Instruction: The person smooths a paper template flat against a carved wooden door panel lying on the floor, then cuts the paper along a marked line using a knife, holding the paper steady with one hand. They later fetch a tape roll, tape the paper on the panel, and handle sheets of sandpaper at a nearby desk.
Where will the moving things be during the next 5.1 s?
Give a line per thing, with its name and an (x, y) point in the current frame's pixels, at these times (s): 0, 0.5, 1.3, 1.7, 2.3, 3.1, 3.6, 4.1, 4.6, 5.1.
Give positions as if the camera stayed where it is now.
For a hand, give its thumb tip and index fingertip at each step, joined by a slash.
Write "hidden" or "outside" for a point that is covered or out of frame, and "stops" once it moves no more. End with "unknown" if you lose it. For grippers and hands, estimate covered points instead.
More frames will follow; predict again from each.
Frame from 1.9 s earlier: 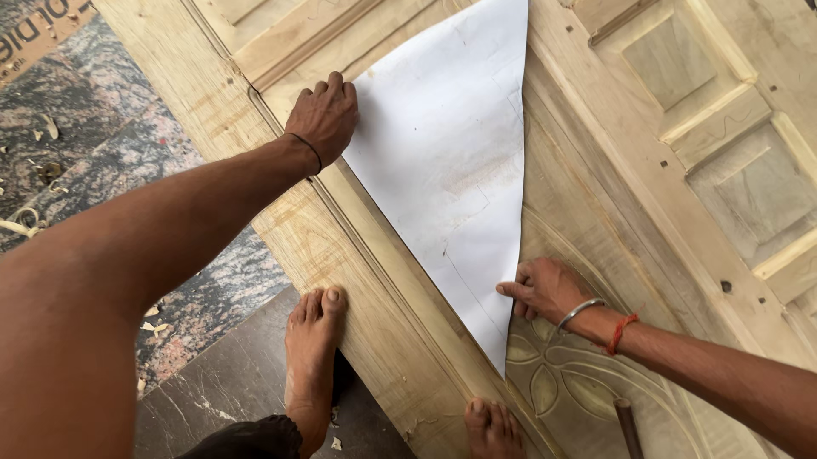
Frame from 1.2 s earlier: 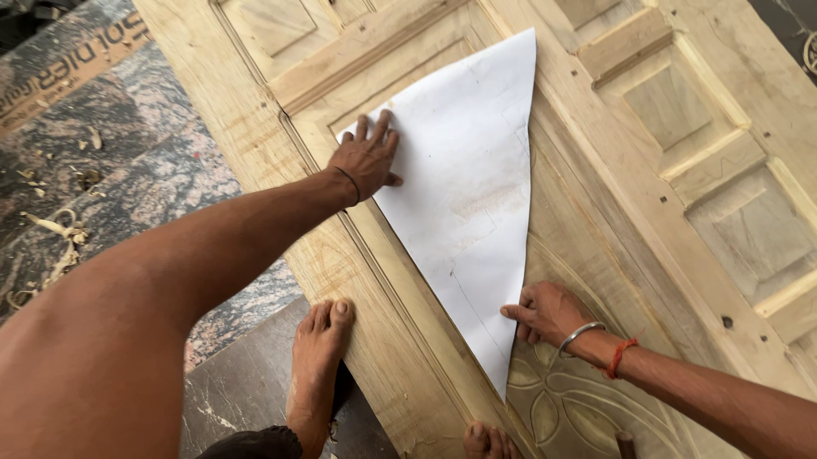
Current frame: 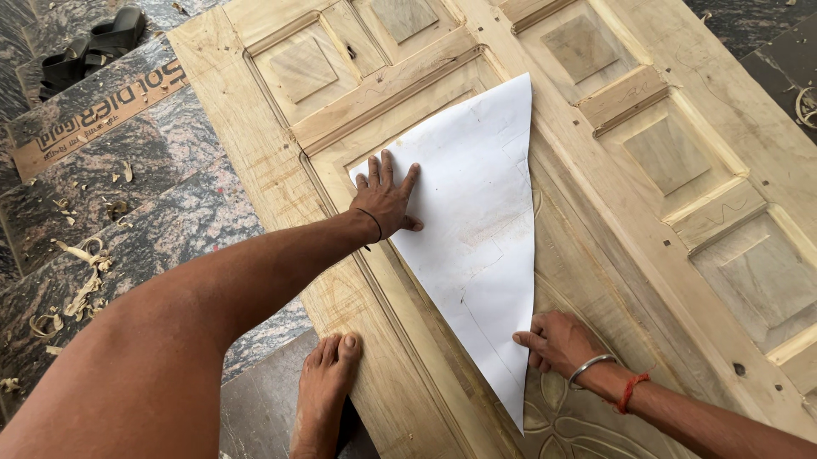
left hand: (423, 231)/(416, 165) (424, 231)/(416, 164) (426, 242)/(429, 170) (427, 246)/(431, 170) (426, 245)/(429, 172) (424, 247)/(428, 174) stops
right hand: (516, 336)/(532, 353) (519, 335)/(533, 352) (524, 315)/(548, 339) (537, 134)/(554, 120) (512, 64)/(522, 55) (463, 148)/(466, 113) (437, 218)/(434, 178) (441, 322)/(426, 270) (436, 328)/(422, 276) (447, 297)/(435, 255)

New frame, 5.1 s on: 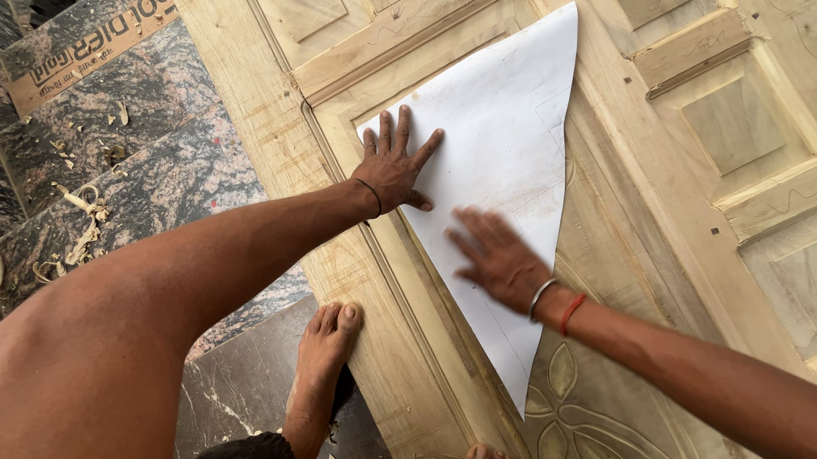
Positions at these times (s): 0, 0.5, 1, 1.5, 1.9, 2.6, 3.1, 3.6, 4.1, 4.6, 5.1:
right hand: (457, 272)/(447, 226) (510, 195)/(543, 152) (532, 163)/(565, 123) (536, 157)/(562, 136) (535, 161)/(562, 139) (534, 164)/(560, 139) (497, 186)/(507, 150) (452, 314)/(433, 266) (471, 363)/(450, 308) (471, 376)/(450, 315) (473, 371)/(453, 311)

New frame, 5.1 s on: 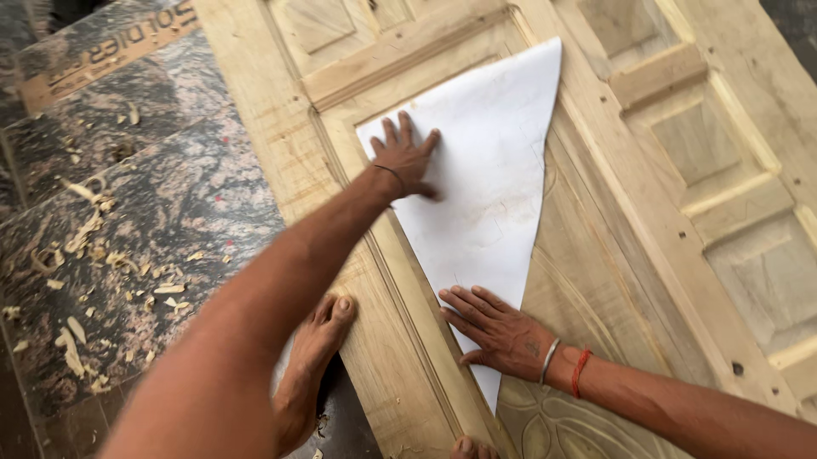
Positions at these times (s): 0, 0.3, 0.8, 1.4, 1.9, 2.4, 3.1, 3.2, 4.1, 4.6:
left hand: (439, 203)/(438, 128) (471, 157)/(432, 121) (468, 154)/(434, 121) (465, 147)/(431, 114) (467, 150)/(434, 118) (429, 141)/(407, 112) (418, 151)/(397, 126) (419, 154)/(400, 127) (411, 144)/(394, 127) (407, 148)/(395, 129)
right hand: (461, 367)/(444, 307) (463, 364)/(445, 307) (464, 364)/(447, 308) (459, 358)/(444, 303) (462, 362)/(446, 308) (462, 364)/(446, 306) (460, 364)/(444, 308) (460, 364)/(445, 309) (453, 314)/(442, 280) (457, 285)/(444, 244)

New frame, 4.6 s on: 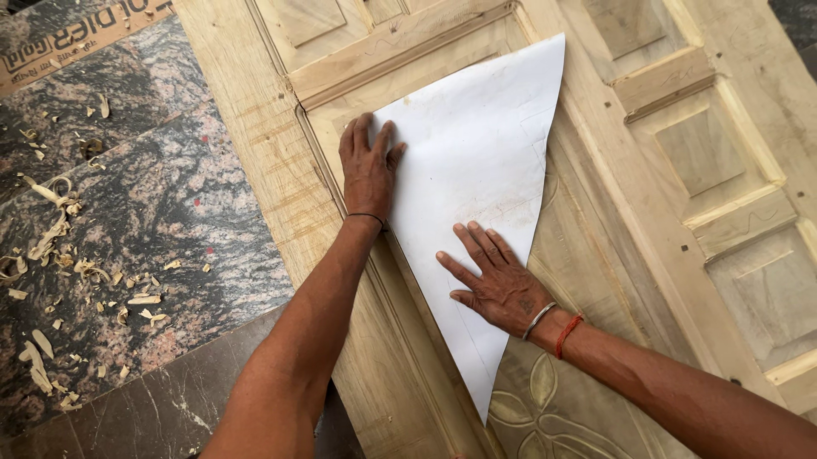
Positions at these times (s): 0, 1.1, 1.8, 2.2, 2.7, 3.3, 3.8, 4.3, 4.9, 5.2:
left hand: (401, 150)/(387, 128) (471, 179)/(455, 138) (472, 180)/(455, 139) (471, 180)/(454, 139) (470, 179)/(461, 141) (470, 138)/(473, 103) (487, 139)/(480, 100) (483, 121)/(486, 82) (508, 125)/(506, 89) (509, 123)/(508, 87)
right hand: (451, 295)/(438, 253) (483, 134)/(488, 99) (491, 98)/(499, 63) (482, 144)/(494, 104) (482, 128)/(491, 84) (481, 130)/(491, 85) (483, 130)/(491, 85) (489, 126)/(495, 84) (572, 221)/(577, 188) (643, 381)/(656, 356)

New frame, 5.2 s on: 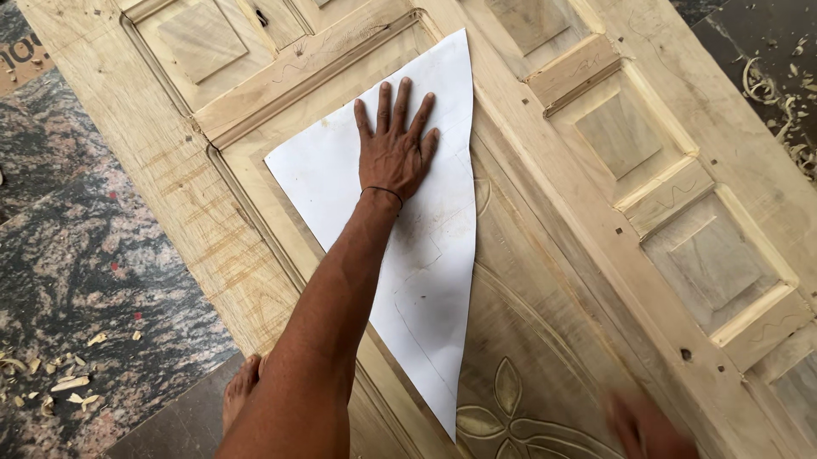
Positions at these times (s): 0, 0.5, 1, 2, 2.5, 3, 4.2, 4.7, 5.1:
chisel with dark wooden handle: hidden hidden (680, 303) (435, 303) (505, 195) (539, 27) (464, 31) (431, 43) (431, 45)
right hand: (604, 366)/(613, 338) (609, 389)/(613, 381) (630, 318)/(620, 320) (410, 313)/(394, 310) (499, 185)/(462, 246) (464, 53)/(464, 55) (439, 34)/(439, 46) (422, 35)/(428, 51) (427, 37)/(429, 48)

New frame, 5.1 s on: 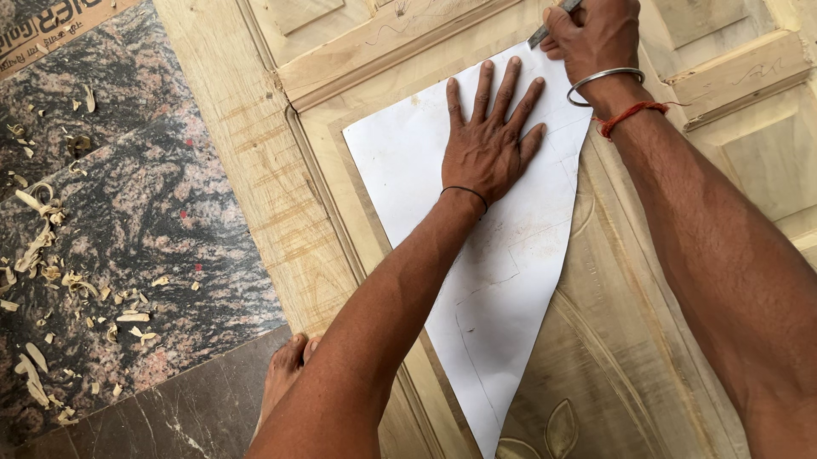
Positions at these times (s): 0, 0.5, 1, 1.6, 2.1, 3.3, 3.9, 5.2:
chisel with dark wooden handle: (554, 19) (549, 22) (551, 23) (549, 23) (548, 29) (555, 34) (566, 36) (611, 49)
left hand: (544, 127)/(542, 79) (544, 127)/(542, 79) (545, 127)/(527, 74) stops
right hand: (552, 9)/(550, 23) (546, 7)/(549, 17) (548, 16)/(553, 34) (549, 8)/(547, 19) (547, 19)/(552, 36) (552, 26)/(556, 41) (559, 41)/(565, 52) (579, 84)/(584, 104)

